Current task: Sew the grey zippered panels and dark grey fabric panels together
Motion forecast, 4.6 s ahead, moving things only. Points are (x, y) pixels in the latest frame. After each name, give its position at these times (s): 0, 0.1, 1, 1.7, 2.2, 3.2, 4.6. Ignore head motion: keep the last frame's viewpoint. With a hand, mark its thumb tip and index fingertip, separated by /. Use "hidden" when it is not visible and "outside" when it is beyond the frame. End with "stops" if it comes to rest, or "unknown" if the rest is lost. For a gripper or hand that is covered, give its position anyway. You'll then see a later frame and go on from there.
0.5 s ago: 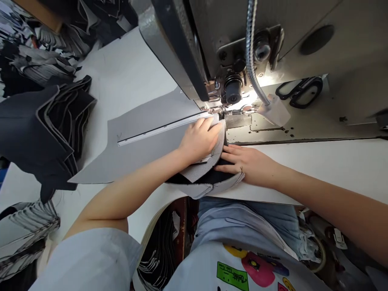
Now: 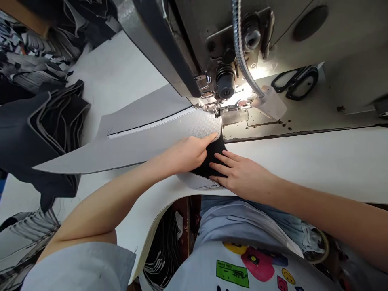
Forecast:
grey and dark grey zippered fabric panel: (158, 133) (157, 133) (154, 125) (156, 118) (156, 118) (154, 117) (155, 120)
left hand: (200, 149)/(215, 136) (201, 147)/(215, 134) (199, 118)/(199, 123) (196, 132)/(212, 124) (203, 129)/(217, 123) (204, 126)/(211, 115) (198, 132)/(210, 126)
right hand: (223, 182)/(212, 176) (221, 179)/(209, 177) (215, 169)/(207, 158) (211, 162)/(201, 154) (209, 155)/(199, 146) (206, 171)/(202, 149) (198, 170)/(200, 145)

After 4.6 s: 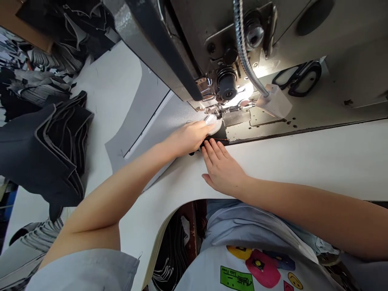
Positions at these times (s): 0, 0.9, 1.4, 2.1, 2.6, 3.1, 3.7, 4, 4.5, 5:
grey and dark grey zippered fabric panel: (156, 125) (151, 136) (150, 131) (154, 136) (154, 140) (150, 142) (137, 156) (120, 170) (119, 164) (139, 198)
left hand: (200, 134)/(212, 128) (206, 127)/(212, 130) (202, 128)/(209, 128) (206, 133)/(212, 134) (206, 123)/(212, 125) (207, 124)/(215, 123) (189, 138)/(197, 131) (172, 164)/(177, 152) (99, 162)/(112, 155) (124, 176)/(119, 168)
right hand: (202, 173)/(202, 148) (201, 163)/(202, 140) (201, 162)/(201, 142) (199, 163)/(202, 145) (199, 161)/(198, 141) (201, 161)/(199, 146) (205, 176)/(200, 173) (193, 170)/(191, 170) (195, 172)/(190, 174) (187, 172)/(177, 180)

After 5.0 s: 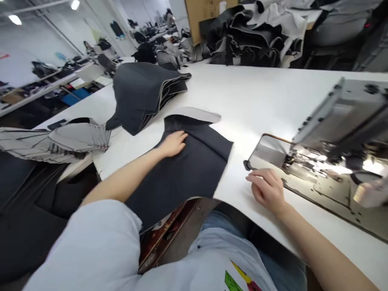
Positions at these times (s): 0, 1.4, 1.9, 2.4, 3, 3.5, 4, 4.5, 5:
grey and dark grey zippered fabric panel: (179, 166) (179, 170) (209, 160) (203, 175) (195, 179) (202, 180) (215, 160) (226, 161) (229, 161)
left hand: (186, 144)/(185, 136) (182, 155)/(189, 140) (234, 182)/(239, 185) (230, 167)/(234, 168) (261, 173)/(266, 154) (267, 169)/(263, 157) (266, 168)/(268, 162) (278, 175)/(276, 162) (278, 175)/(281, 164)
right hand: (251, 180)/(240, 179) (221, 172)/(218, 161) (255, 190)/(250, 188) unknown

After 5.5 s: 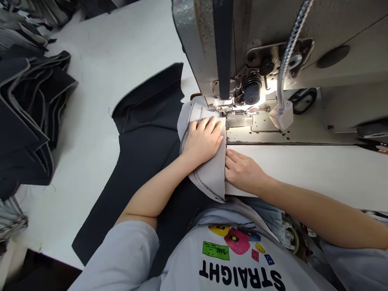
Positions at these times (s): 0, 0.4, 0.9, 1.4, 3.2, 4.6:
grey and dark grey zippered fabric panel: (158, 158) (159, 156) (159, 158) (157, 156) hidden (204, 136)
right hand: (224, 164)/(218, 160) (227, 163)/(220, 160) (227, 162)/(221, 161) (225, 163)/(221, 162) (364, 208)/(368, 208) outside

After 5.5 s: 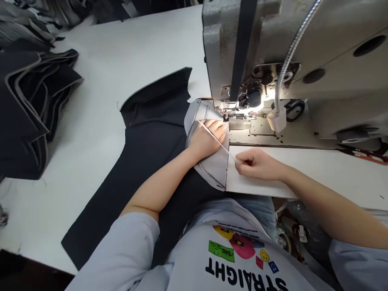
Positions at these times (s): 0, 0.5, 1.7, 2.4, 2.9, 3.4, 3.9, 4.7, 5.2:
grey and dark grey zippered fabric panel: (159, 158) (166, 146) (167, 150) (165, 151) (170, 147) (167, 147) (168, 147) (167, 146) (167, 137)
narrow white strip with black edge: (217, 141) (212, 163) (213, 134) (216, 138) (219, 140) (241, 143) (217, 154) (221, 152) (224, 146)
left hand: (223, 135)/(226, 129) (225, 144)/(230, 146) (205, 132)/(209, 131) (212, 134)/(216, 136) (219, 141)/(217, 142) (229, 140)/(240, 143) (212, 140)/(217, 139) (224, 136)/(224, 129) (227, 137)/(225, 124)
right hand: (239, 167)/(250, 168) (235, 142)/(234, 144) (223, 169)/(207, 160) (214, 174)/(208, 174) (222, 162)/(214, 158) (224, 163)/(214, 158) (222, 163)/(214, 157) (224, 163)/(216, 159) (222, 163)/(213, 153)

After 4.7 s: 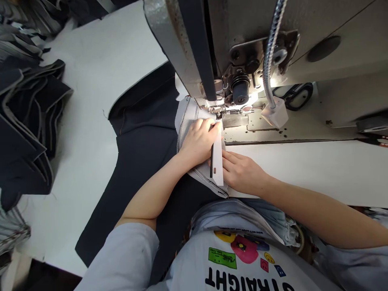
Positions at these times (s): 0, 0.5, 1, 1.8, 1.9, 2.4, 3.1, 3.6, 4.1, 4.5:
grey and dark grey zippered fabric panel: (155, 155) (154, 146) (159, 147) (158, 142) (158, 142) (155, 137) (150, 123) (150, 120) (149, 113) (147, 113)
narrow white strip with black edge: (217, 154) (220, 146) (219, 136) (219, 132) (219, 131) (218, 122) (216, 116) (216, 116) hidden hidden
left hand: (219, 136)/(219, 127) (222, 135)/(219, 121) (209, 155)/(218, 140) (213, 149)/(218, 147) (214, 152)/(219, 148) (214, 138)/(216, 139) (207, 130)/(212, 124) (209, 129)/(214, 129) (208, 118)/(210, 123) (209, 116)/(211, 120)
right hand: (220, 167)/(211, 162) (218, 168)/(207, 156) (211, 169)/(208, 164) (218, 165)/(218, 165) (220, 165)/(217, 162) (224, 151)/(219, 151) (228, 136)/(222, 133) (228, 136)/(223, 132) (227, 130)/(223, 121) (227, 128)/(224, 121)

